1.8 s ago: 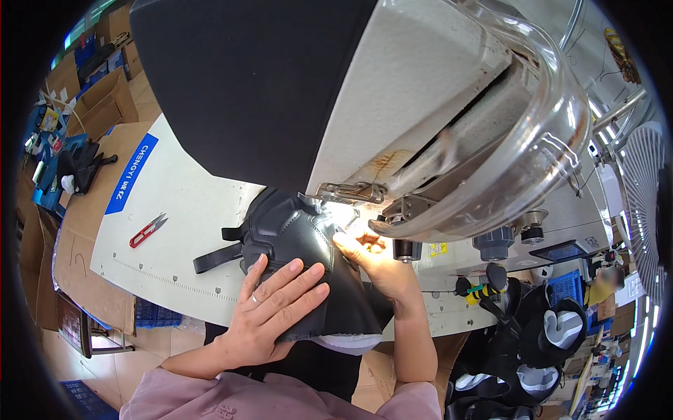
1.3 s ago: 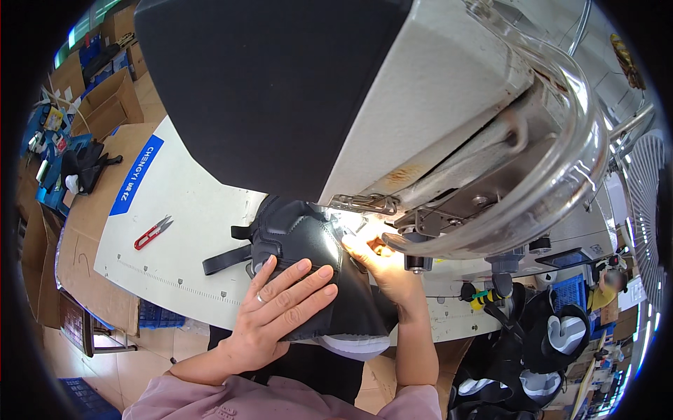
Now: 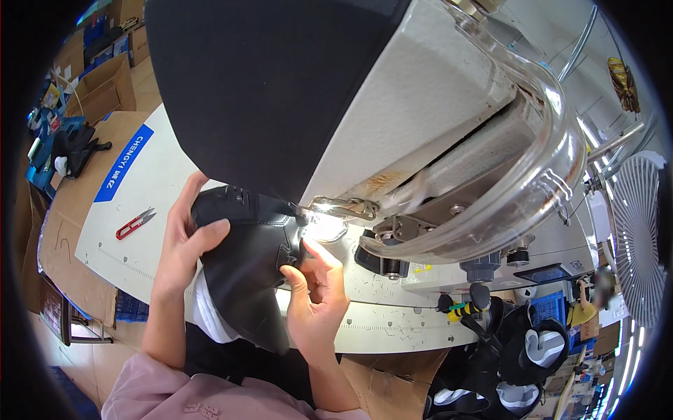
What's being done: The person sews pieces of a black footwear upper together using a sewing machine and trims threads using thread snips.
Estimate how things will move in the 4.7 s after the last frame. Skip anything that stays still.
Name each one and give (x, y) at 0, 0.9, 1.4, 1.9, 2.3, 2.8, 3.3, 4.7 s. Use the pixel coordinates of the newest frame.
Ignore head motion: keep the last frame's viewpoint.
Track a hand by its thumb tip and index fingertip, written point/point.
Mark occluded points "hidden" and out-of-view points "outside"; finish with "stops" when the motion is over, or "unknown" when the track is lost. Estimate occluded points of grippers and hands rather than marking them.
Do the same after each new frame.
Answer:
black footwear upper with white lining: (247, 257) (242, 254) (282, 272) (286, 271) (273, 269) (258, 262) (255, 248) (243, 243)
left hand: (225, 225)/(218, 174) (228, 211)/(231, 173) (258, 283)/(254, 271) (266, 281)/(262, 268) (248, 252)/(249, 241) (241, 217)/(246, 207) (255, 228)/(232, 162) (256, 198)/(263, 174)
right hand: (290, 268)/(301, 262) (292, 261)/(304, 249) (327, 263)/(333, 247) (338, 257)/(338, 247) (320, 260)/(331, 240) (305, 255)/(324, 241) (285, 258)/(308, 251) (279, 260)/(297, 254)

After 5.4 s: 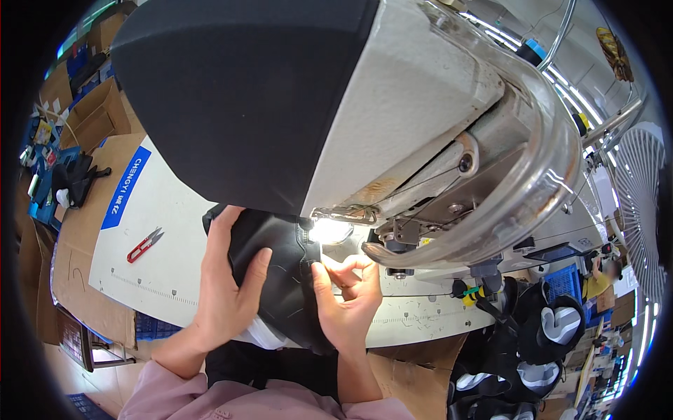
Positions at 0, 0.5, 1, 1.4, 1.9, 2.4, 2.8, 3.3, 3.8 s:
black footwear upper with white lining: (276, 271) (269, 247) (278, 276) (277, 276) (281, 273) (288, 290) (289, 290) (289, 286) (284, 286)
left hand: (263, 251)/(244, 207) (306, 289)/(293, 277) (307, 244)/(281, 233) (292, 224)/(278, 225) (291, 216)/(287, 214) (309, 255)/(281, 253) (308, 250)/(284, 252) (289, 235)/(288, 211) (287, 221)/(289, 195)
right hand: (318, 271)/(339, 268) (313, 267)/(320, 264) (314, 276)/(341, 274) (315, 267)/(331, 266) (341, 269)/(354, 270) (322, 296)/(295, 306) (320, 299)/(307, 316) (322, 284)/(302, 306) (327, 276)/(305, 288)

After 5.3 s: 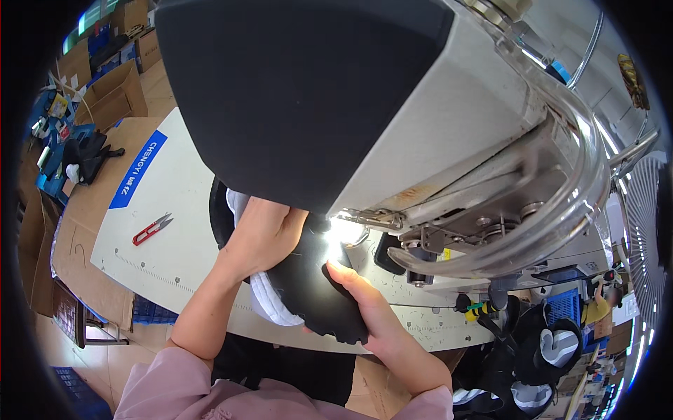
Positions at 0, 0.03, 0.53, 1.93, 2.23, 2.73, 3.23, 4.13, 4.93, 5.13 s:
black footwear upper with white lining: (294, 269) (296, 269) (296, 269) (214, 278) (224, 296) (290, 271) (280, 260) (276, 270) (271, 263) (271, 264)
left hand: (305, 203)/(313, 193) (305, 202)/(313, 192) (298, 210)/(308, 201) (217, 300)/(212, 256) (188, 244)/(200, 247) (270, 219)/(245, 235) (283, 175)/(290, 167) (329, 235)/(316, 216) (328, 236)/(311, 220) (328, 236)/(311, 219)
right hand: (334, 266)/(310, 278) (334, 266)/(311, 278) (331, 268)/(306, 280) (257, 303)/(274, 291) (267, 321)/(275, 310) (336, 273)/(339, 261) (312, 264)/(321, 257) (312, 255)/(308, 262) (314, 251)/(307, 254) (313, 255)/(311, 255)

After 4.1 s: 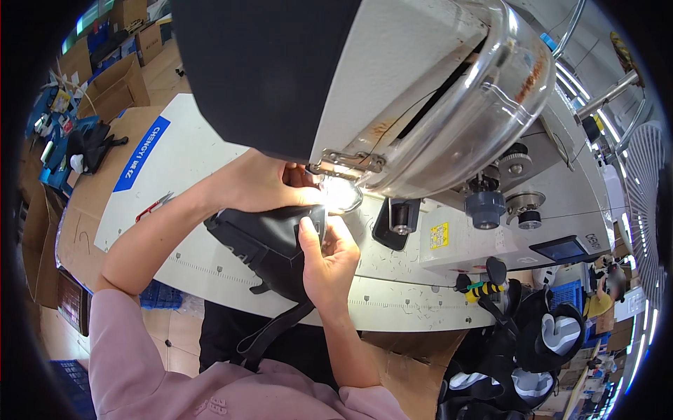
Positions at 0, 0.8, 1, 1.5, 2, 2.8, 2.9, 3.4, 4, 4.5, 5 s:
black footwear upper with white lining: (271, 236) (267, 229) (266, 230) (265, 228) (286, 224) (279, 224) (279, 224) (275, 220) (277, 215) stops
left hand: (323, 201)/(312, 184) (322, 201)/(306, 187) (321, 200)/(306, 186) (319, 195)/(296, 186) (278, 217)/(268, 205) (256, 204)/(251, 172) (257, 204)/(254, 172) (259, 186)/(255, 156) (260, 173)/(260, 150) (264, 164)/(264, 157) (265, 156)/(264, 145)
right hand: (307, 222)/(304, 230) (309, 217)/(303, 222) (308, 222)/(306, 223) (311, 216)/(312, 217) (294, 260)/(317, 254) (302, 265)/(322, 223) (302, 262)/(321, 226) (296, 252)/(321, 211) (293, 243)/(321, 211) (302, 234)/(332, 213) (304, 223)/(330, 207)

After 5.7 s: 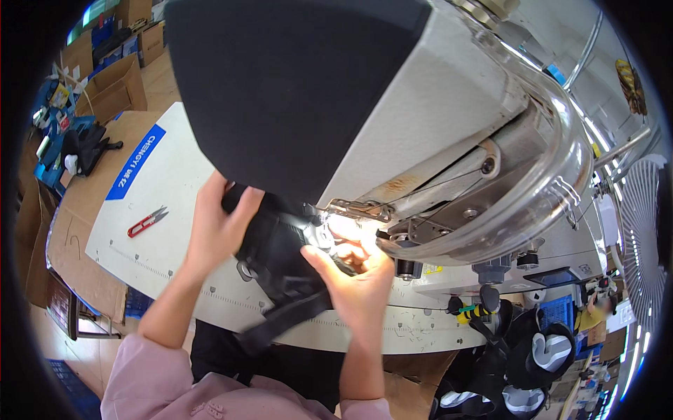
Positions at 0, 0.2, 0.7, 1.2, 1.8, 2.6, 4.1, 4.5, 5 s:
black footwear upper with white lining: (280, 241) (291, 249) (287, 246) (282, 239) (284, 235) (284, 231) stops
left hand: (260, 186)/(259, 167) (264, 239)/(243, 192) (273, 224)/(256, 183) (249, 195)/(240, 168) (293, 283)/(310, 260) (278, 254)/(298, 236) (302, 282)/(319, 259) (290, 271)/(312, 254) (272, 245)/(295, 241)
right hand: (317, 248)/(342, 231) (333, 262)/(346, 236) (331, 252)/(345, 241) (319, 242)/(339, 234) (354, 233)/(353, 235) (349, 228)/(354, 223) (340, 231)/(341, 221) (346, 225)/(344, 215) (340, 230)/(343, 219)

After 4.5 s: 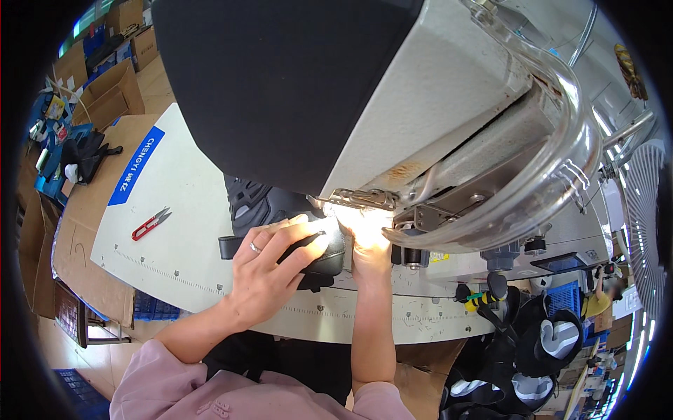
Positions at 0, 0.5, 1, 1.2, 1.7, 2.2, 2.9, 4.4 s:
black footwear upper with white lining: (286, 223) (287, 223) (292, 218) (291, 219) (294, 226) (294, 220) (290, 216) (259, 225)
left hand: (296, 264)/(317, 246) (277, 240)/(299, 234) (277, 226)/(295, 215) (280, 232)/(295, 219) (281, 231)/(297, 225) (280, 226)/(299, 211) (280, 231)/(299, 208) (273, 279)/(292, 257)
right hand: (350, 216)/(348, 206) (344, 221)/(347, 210) (344, 217)/(352, 207) (341, 217)/(345, 208) (340, 224)/(349, 210) (343, 219)/(346, 211) (339, 216)/(339, 210) (303, 277)/(298, 261)

